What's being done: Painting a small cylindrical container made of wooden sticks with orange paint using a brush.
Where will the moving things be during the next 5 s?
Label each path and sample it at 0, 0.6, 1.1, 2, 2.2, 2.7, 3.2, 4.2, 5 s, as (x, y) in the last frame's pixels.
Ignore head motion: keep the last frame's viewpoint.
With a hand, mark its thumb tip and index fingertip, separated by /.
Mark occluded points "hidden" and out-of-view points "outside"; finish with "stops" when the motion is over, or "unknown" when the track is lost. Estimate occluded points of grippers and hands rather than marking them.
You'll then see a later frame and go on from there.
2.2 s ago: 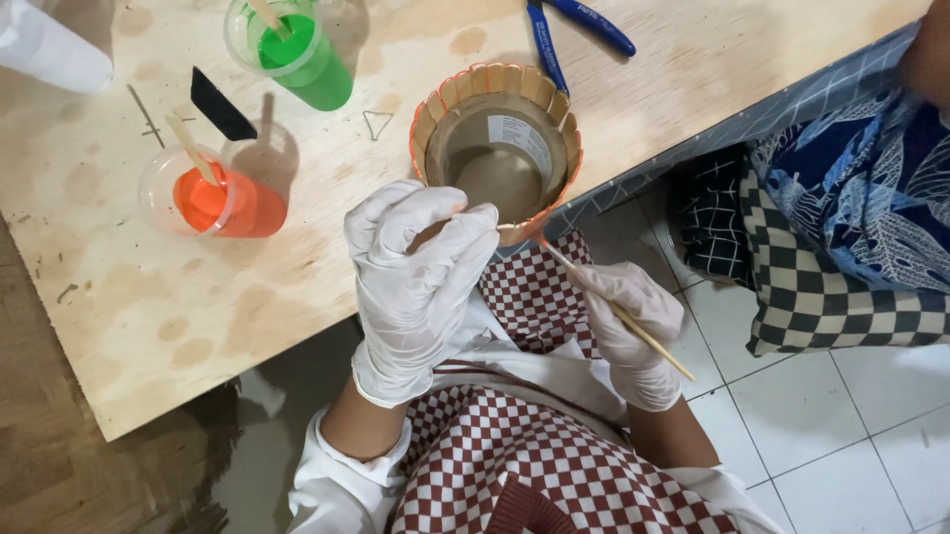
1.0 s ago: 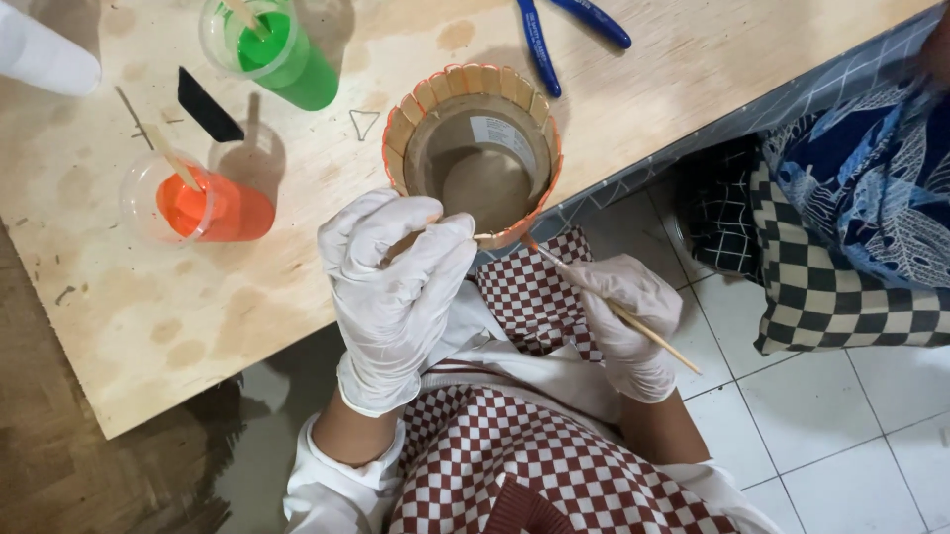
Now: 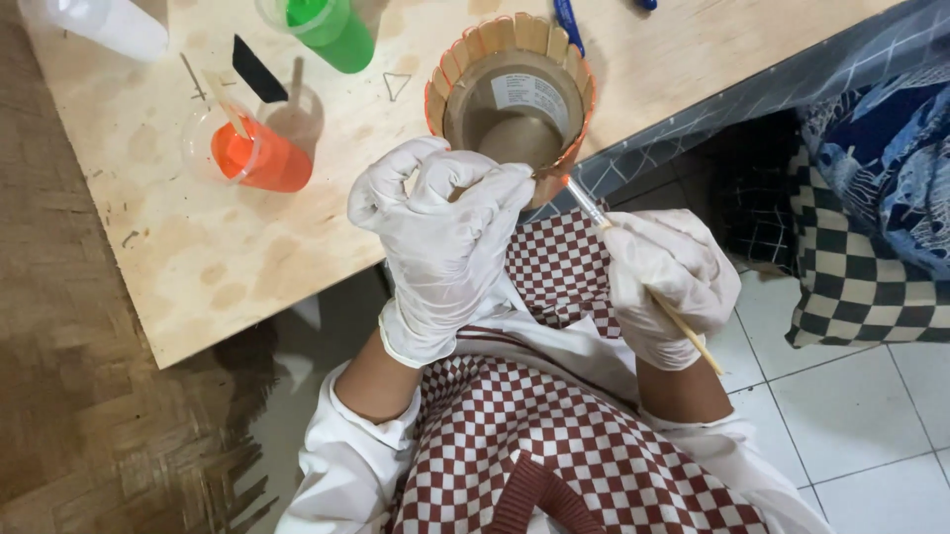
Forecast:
wooden-handled paintbrush: (635, 267) (628, 266) (624, 263) (613, 269) (618, 265) (612, 259) (619, 280) (605, 282) (607, 274)
left hand: (508, 175)/(519, 182) (510, 172)/(520, 184) (512, 164)/(532, 171) (526, 178)/(537, 169) (525, 176)/(534, 170) (515, 174)/(530, 171) (520, 182)/(526, 173) (515, 182)/(533, 177) (499, 182)/(520, 173)
right hand: (615, 239)/(618, 222) (627, 257)/(624, 215) (617, 252)/(621, 250) (607, 236)/(611, 232) (608, 275)/(618, 252) (599, 248)/(606, 241) (620, 269)/(597, 256) (599, 260)/(604, 268) (605, 262)/(593, 238)

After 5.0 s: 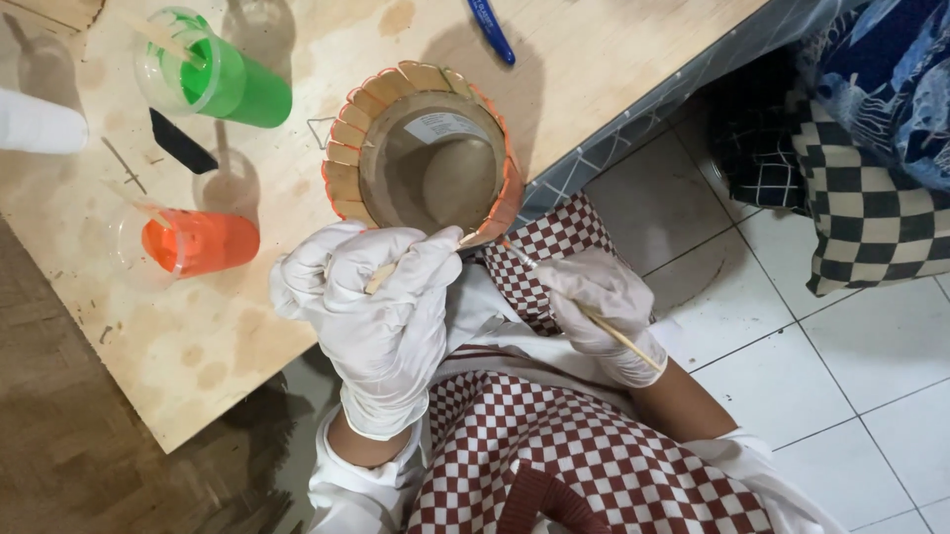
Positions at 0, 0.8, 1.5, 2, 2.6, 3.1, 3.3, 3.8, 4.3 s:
wooden-handled paintbrush: (576, 301) (579, 304) (600, 276) (609, 278) (631, 249) (636, 230) (647, 232) (642, 216) (662, 172)
left hand: (437, 232)/(446, 232) (436, 234)/(443, 229) (441, 237)/(449, 239) (430, 239)/(453, 250) (402, 225)/(445, 250) (378, 248)/(416, 248) (374, 253)/(384, 252) (371, 229)/(433, 240) (365, 258)/(355, 248)
right hand: (575, 285)/(552, 268) (570, 295)/(578, 283) (606, 263)/(584, 274) (607, 260)/(569, 250) (591, 232)/(582, 225) (599, 226)/(579, 218) (606, 218)/(594, 211) (602, 203)/(582, 203) (622, 174)/(592, 168)

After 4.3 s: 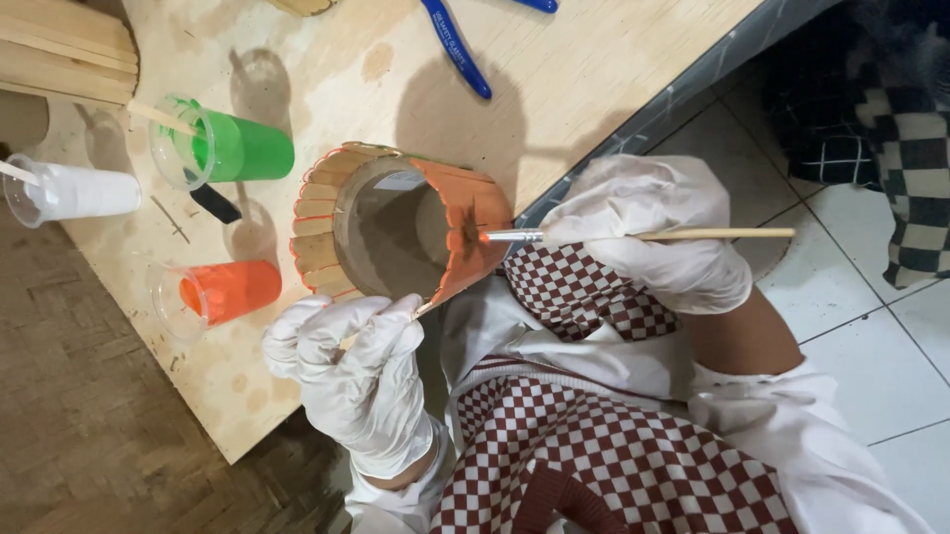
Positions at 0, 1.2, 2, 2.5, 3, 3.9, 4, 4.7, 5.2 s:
wooden-handled paintbrush: (626, 234) (660, 250) (654, 291) (634, 331) (638, 318) (633, 360) (632, 324) (637, 348) (644, 341)
left hand: (360, 316)/(338, 318) (417, 320)/(402, 313) (432, 307)/(427, 299) (431, 306)/(427, 301) (432, 306)/(429, 299) (444, 312)/(437, 308) (445, 312)/(438, 308) stops
right hand: (582, 240)/(556, 230) (591, 254)/(597, 232) (583, 268)/(580, 275) (567, 282)/(543, 304) (577, 275)/(545, 296) (553, 302)/(538, 316) (554, 281)/(536, 298) (570, 345)/(583, 361) (569, 331)/(576, 346)

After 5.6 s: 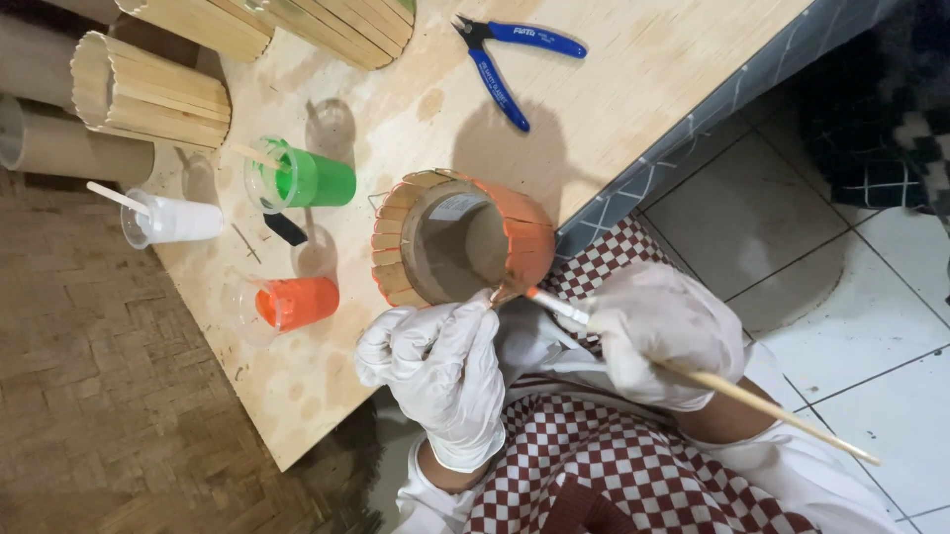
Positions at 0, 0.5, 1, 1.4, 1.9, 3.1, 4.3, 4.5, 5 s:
wooden-handled paintbrush: (678, 369) (724, 292) (725, 211) (651, 275) (665, 346) (345, 370) (275, 283) (285, 268) (263, 283)
left hand: (490, 306)/(482, 300) (487, 307)/(480, 300) (527, 302)/(498, 334) (433, 363)/(427, 353) (418, 377)/(437, 374) (385, 416)/(355, 420) (368, 433)/(340, 435) (368, 439)/(335, 444) (371, 440)/(349, 438)
right hand: (607, 343)/(611, 355) (614, 282)/(618, 291) (690, 226)/(701, 201) (632, 268)/(624, 270) (655, 326)/(650, 356) (320, 362)/(334, 355) (251, 276)/(272, 284) (258, 257)/(289, 274) (234, 271)/(272, 287)

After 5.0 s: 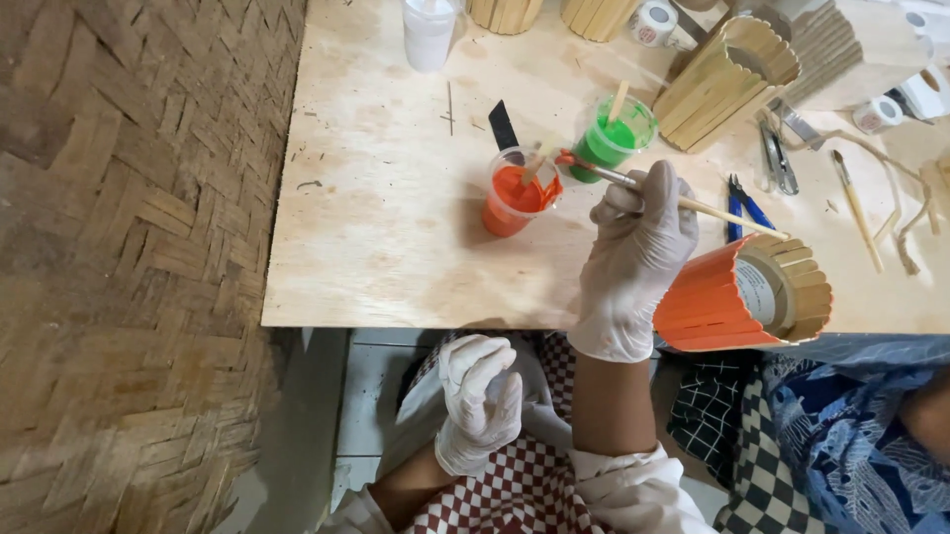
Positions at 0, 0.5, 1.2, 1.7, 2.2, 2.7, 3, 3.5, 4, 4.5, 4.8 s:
wooden-handled paintbrush: (671, 197) (884, 478) (795, 428) (776, 444) (760, 437) (748, 434) (739, 451) (725, 438) (712, 437) (731, 437) (752, 437)
left hand: (512, 372)/(505, 355) (589, 367)/(588, 339) (731, 362)/(756, 331) (723, 361)/(737, 327) (722, 363)/(734, 326) (748, 393)/(773, 343) (754, 390)/(785, 342) (751, 386)/(783, 339) (747, 383)/(774, 334) stops
right hand: (665, 170)/(657, 203) (898, 468)/(864, 463) (780, 388)/(784, 405) (761, 398)/(760, 403) (739, 384)/(736, 384) (744, 398)/(732, 393) (732, 400)/(723, 397) (714, 377)/(713, 380) (698, 380)/(685, 379) (716, 380)/(716, 374) (727, 380)/(736, 376)

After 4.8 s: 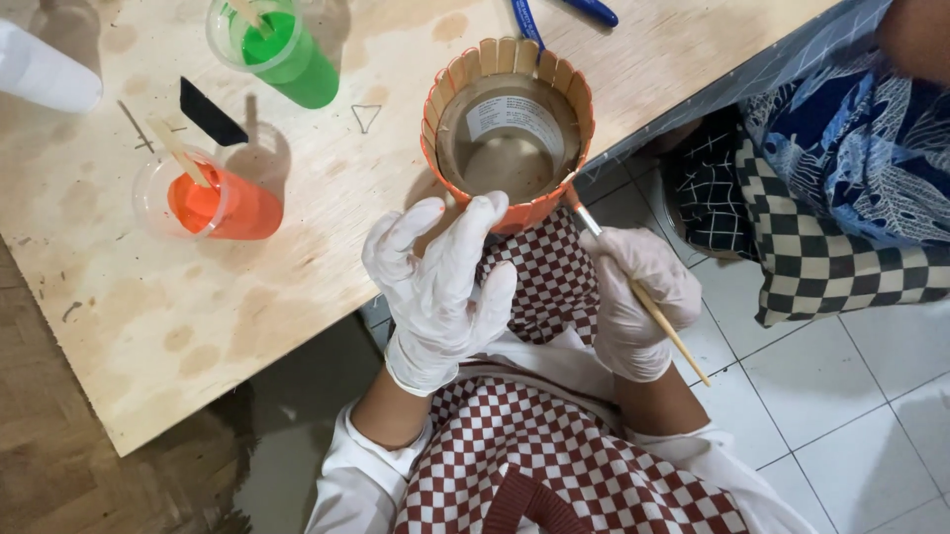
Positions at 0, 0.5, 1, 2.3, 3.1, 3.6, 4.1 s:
wooden-handled paintbrush: (635, 285) (628, 290) (614, 291) (653, 283) (658, 293) (651, 280) (620, 300)
right hand: (585, 235)/(594, 223) (578, 246)/(584, 239) (568, 252)/(571, 241) (616, 242)/(620, 233) (610, 243)/(599, 238) (623, 230)/(608, 228) (595, 236)/(585, 232)

